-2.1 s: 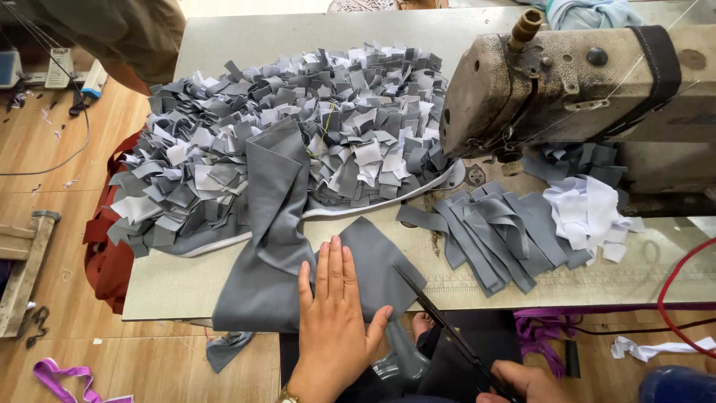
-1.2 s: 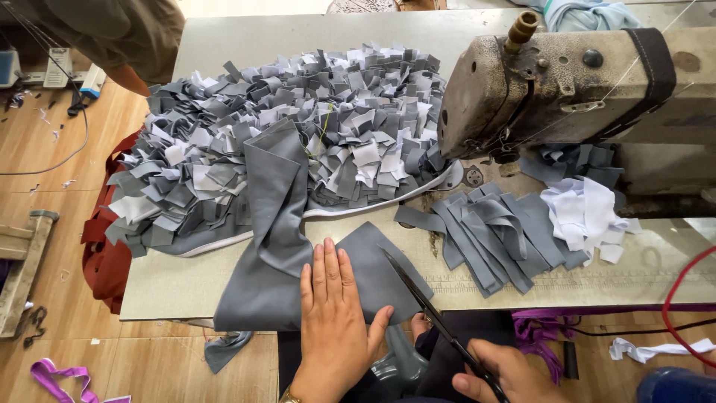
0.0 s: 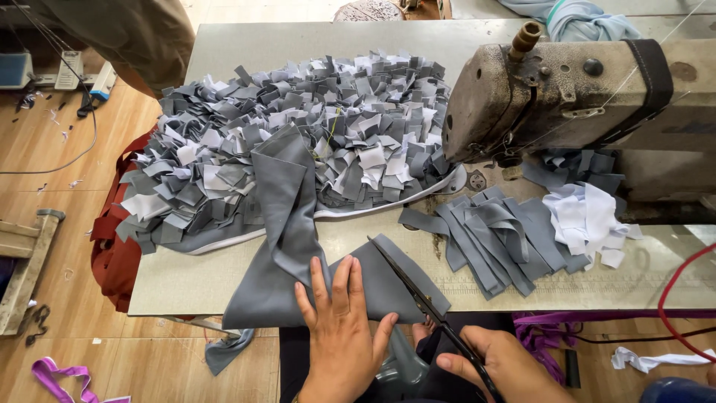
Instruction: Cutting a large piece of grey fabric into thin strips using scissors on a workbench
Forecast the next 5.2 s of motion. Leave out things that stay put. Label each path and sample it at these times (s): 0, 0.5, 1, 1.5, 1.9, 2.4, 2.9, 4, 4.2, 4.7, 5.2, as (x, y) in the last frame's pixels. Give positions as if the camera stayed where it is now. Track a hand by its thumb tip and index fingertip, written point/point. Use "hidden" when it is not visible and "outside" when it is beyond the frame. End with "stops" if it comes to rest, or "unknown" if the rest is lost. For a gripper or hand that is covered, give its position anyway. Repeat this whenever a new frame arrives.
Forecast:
black scissors: (440, 320) (477, 314) (464, 327) (452, 340) (448, 335) (446, 334) (449, 335) (437, 327) (433, 322) (467, 316) (446, 329)
left hand: (397, 315)/(353, 261) (385, 297)/(352, 248) (381, 292)/(337, 238) (385, 298)/(337, 241) (386, 301)/(339, 243) (389, 304)/(342, 246) (388, 300)/(338, 246) (391, 309)/(351, 256) (391, 309)/(352, 257) (392, 307)/(352, 256) (349, 283)/(326, 245)
right hand: (437, 358)/(429, 345) (476, 355)/(498, 361) unknown

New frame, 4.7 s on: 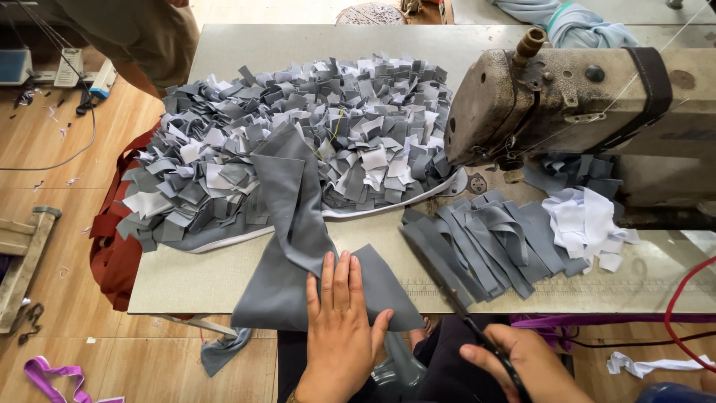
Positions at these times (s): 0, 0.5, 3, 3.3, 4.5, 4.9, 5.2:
black scissors: (468, 320) (446, 333) (455, 347) (458, 347) (454, 331) (445, 323) (446, 318)
large grey fabric piece: (310, 266) (316, 265) (359, 287) (359, 287) (365, 289) (362, 293) (359, 293)
left hand: (393, 310)/(354, 258) (351, 286)/(329, 247) (379, 313)/(350, 260) (380, 312)/(350, 259) (391, 324)/(365, 291) (396, 332)/(367, 292) (395, 334)/(368, 292)
right hand: (463, 351)/(483, 365) (456, 378)/(486, 385) outside (493, 402)/outside (475, 388)/(505, 390) (445, 364)/(465, 367) (446, 356)/(471, 364)

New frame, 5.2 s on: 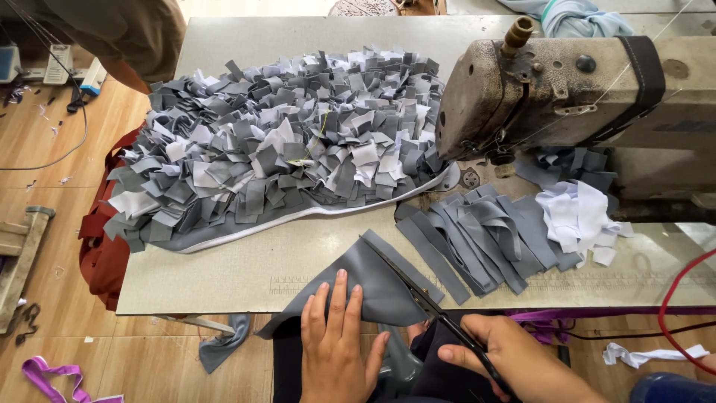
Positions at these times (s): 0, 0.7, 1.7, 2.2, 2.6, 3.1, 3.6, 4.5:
black scissors: (439, 313) (450, 318) (516, 290) (494, 310) (479, 324) (462, 338) (457, 326) (444, 304)
large grey fabric piece: (351, 290) (361, 289) (360, 271) (353, 267) (350, 270) (351, 269) (363, 274) (362, 279)
pile of grey fabric strips: (490, 237) (490, 237) (509, 233) (498, 231) stops
left hand: (388, 331)/(359, 289) (388, 325)/(368, 284) (395, 307)/(378, 263) (378, 298)/(375, 263) (372, 300)/(358, 255) (373, 301)/(360, 257) (388, 314)/(374, 268) (393, 325)/(386, 291)
right hand: (439, 352)/(464, 359) (450, 354)/(484, 367) (529, 326)/(542, 357) unknown

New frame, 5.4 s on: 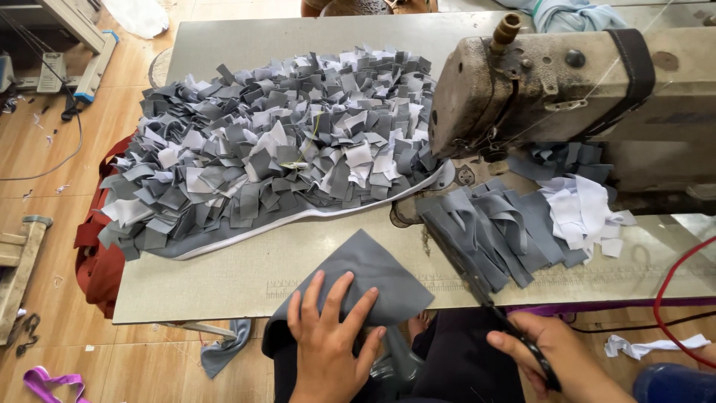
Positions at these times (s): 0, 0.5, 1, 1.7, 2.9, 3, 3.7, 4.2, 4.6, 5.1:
black scissors: (488, 302) (519, 293) (490, 350) (453, 328) (457, 329) (452, 325) (445, 312) (496, 298) (518, 289) (491, 347)
large grey fabric piece: (352, 289) (355, 281) (343, 277) (343, 276) (361, 288) (360, 288) (356, 291) (356, 295) (356, 294) (343, 280)
grey fabric strip: (456, 255) (445, 269) (445, 269) (445, 269) (445, 269) (445, 269) (445, 269) hidden hidden hidden
left hand: (383, 328)/(375, 293) (387, 319)/(382, 281) (373, 314)/(366, 272) (376, 315)/(344, 266) (397, 344)/(365, 282) (397, 344)/(364, 283) (396, 343)/(365, 283) (393, 338)/(365, 282) (390, 333)/(365, 280) (383, 304)/(340, 255)
right hand: (489, 337)/(512, 355) (531, 347)/(525, 350) outside/(521, 391) (479, 391)/(499, 389) (477, 383)/(514, 384) (470, 377)/(496, 381) (445, 354)/(476, 364) (494, 327)/(520, 341) (531, 336)/(527, 334) outside/(507, 383)

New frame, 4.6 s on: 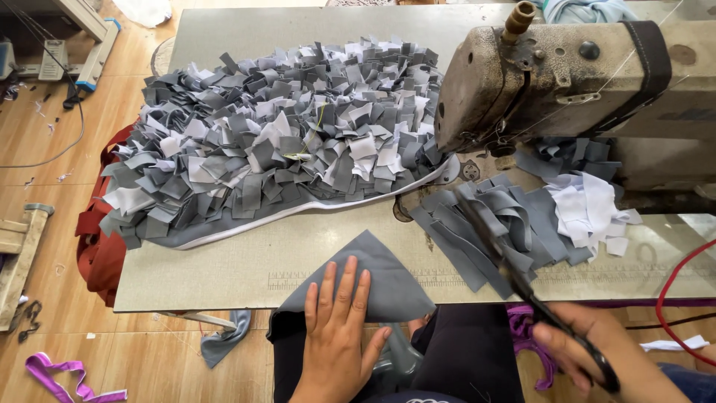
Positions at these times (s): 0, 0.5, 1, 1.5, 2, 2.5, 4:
black scissors: (519, 284) (490, 342) (449, 324) (460, 330) (443, 319) (440, 320) (446, 305)
large grey fabric piece: (356, 287) (343, 272) (344, 270) (347, 274) (351, 280) (357, 284) (348, 290)
left hand: (389, 326)/(366, 273) (383, 297)/(341, 247) (387, 300)/(333, 247) (393, 308)/(339, 253) (399, 316)/(342, 258) (404, 324)/(348, 262) (393, 313)/(347, 268)
right hand: (531, 332)/(527, 329) outside/(506, 378) (470, 394)/(481, 383) (485, 390)/(506, 387) (465, 382)/(494, 377) (458, 380)/(479, 378) (448, 347)/(482, 356)

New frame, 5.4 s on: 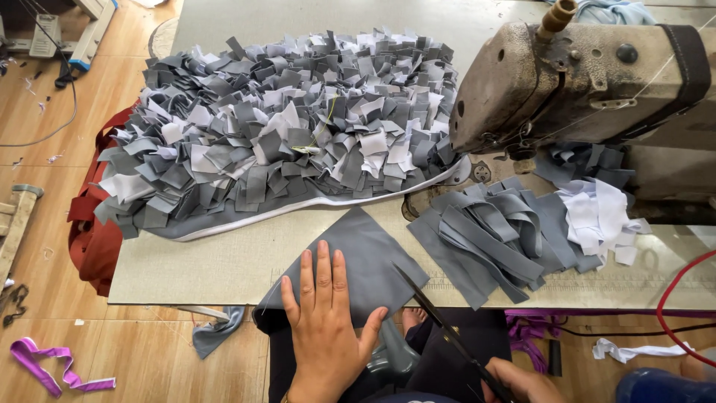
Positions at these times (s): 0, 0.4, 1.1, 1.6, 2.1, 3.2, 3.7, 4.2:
black scissors: (450, 332) (453, 331) (444, 317) (441, 313) (443, 310) (486, 296) (469, 317) (454, 337)
large grey fabric piece: (346, 271) (347, 269) (354, 274) (366, 282) (369, 283) (344, 274) (345, 269) (347, 269)
left hand: (386, 306)/(337, 254) (386, 307)/(340, 253) (395, 316)/(348, 258) (407, 326)/(363, 265) (406, 328)/(364, 267) (383, 296)/(351, 248) (383, 292)/(332, 247) (387, 297)/(336, 248)
right hand: outside/(493, 402) (488, 401)/(503, 395) (465, 381)/(493, 380) (457, 371)/(478, 368) (459, 361)/(481, 367) (492, 340)/(506, 348) unknown

